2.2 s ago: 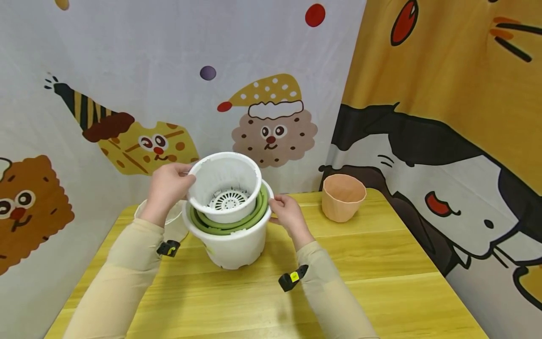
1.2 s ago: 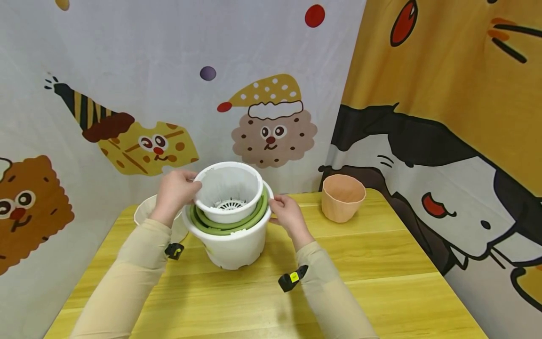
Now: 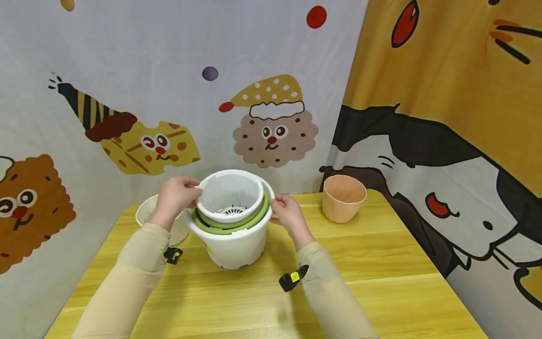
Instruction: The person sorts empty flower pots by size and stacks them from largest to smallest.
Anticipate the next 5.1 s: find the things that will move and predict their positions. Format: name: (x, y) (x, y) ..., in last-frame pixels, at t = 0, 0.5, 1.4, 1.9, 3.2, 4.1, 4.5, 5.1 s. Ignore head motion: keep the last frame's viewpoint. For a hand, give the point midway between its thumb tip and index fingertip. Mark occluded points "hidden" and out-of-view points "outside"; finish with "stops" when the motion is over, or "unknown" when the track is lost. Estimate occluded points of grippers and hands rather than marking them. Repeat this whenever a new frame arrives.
left hand: (199, 189) (197, 187) (183, 187) (167, 192) (132, 207) (130, 212) (133, 215) (140, 218)

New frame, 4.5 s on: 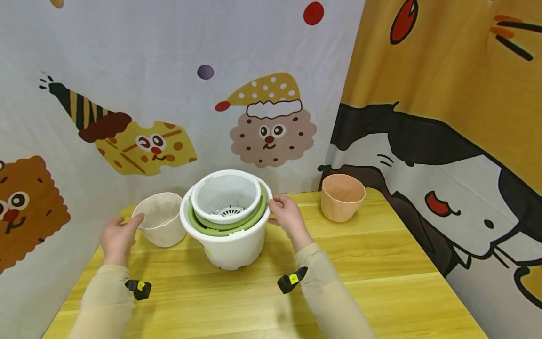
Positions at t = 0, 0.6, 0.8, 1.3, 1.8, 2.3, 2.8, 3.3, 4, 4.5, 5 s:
cream faceted flower pot: (161, 219) (160, 220) (160, 220) (160, 220) (160, 220) (160, 222) (159, 222) (156, 225) (153, 231) (153, 232) (148, 234)
left hand: (129, 217) (136, 219) (135, 219) (136, 223) (136, 226) (136, 228) (134, 231) (129, 238) (122, 243) (120, 244) (115, 250)

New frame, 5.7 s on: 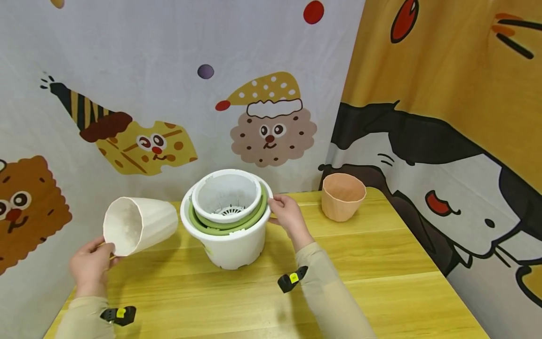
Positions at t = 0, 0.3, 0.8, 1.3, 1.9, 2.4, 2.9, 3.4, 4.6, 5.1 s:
cream faceted flower pot: (140, 225) (132, 217) (124, 202) (124, 192) (135, 180) (148, 176) (162, 170) (178, 164) (201, 165) (208, 168)
left hand: (111, 242) (107, 234) (99, 221) (100, 209) (107, 192) (117, 187) (131, 179) (144, 171) (167, 164) (174, 164)

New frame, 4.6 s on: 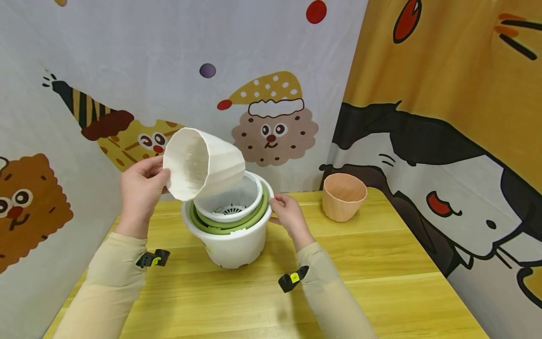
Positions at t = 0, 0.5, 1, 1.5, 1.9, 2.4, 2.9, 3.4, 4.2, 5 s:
cream faceted flower pot: (202, 164) (209, 167) (212, 170) (215, 176) (216, 180) (218, 182) (221, 184) (223, 186) (228, 190) (229, 192)
left hand: (168, 163) (175, 163) (179, 165) (184, 168) (187, 170) (188, 173) (192, 176) (195, 178) (202, 179) (203, 184)

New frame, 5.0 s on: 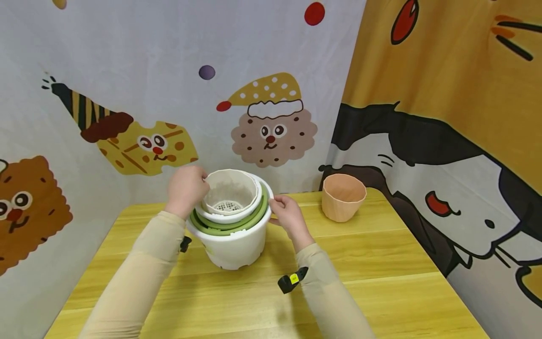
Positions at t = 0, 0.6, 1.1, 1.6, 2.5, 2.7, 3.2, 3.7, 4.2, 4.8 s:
left hand: (203, 185) (203, 185) (200, 188) (205, 183) (198, 178) (193, 179) (181, 186) (179, 194) (182, 201) (184, 205)

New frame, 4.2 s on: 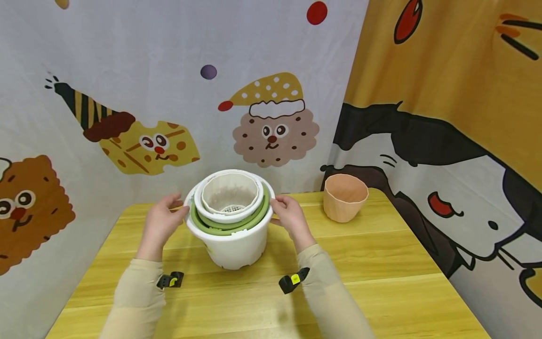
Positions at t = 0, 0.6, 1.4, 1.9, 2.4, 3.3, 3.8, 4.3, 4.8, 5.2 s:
right hand: (272, 198) (272, 199) (272, 199) (279, 206) (298, 212) (343, 223) (363, 218) (372, 208) (372, 200) (368, 197)

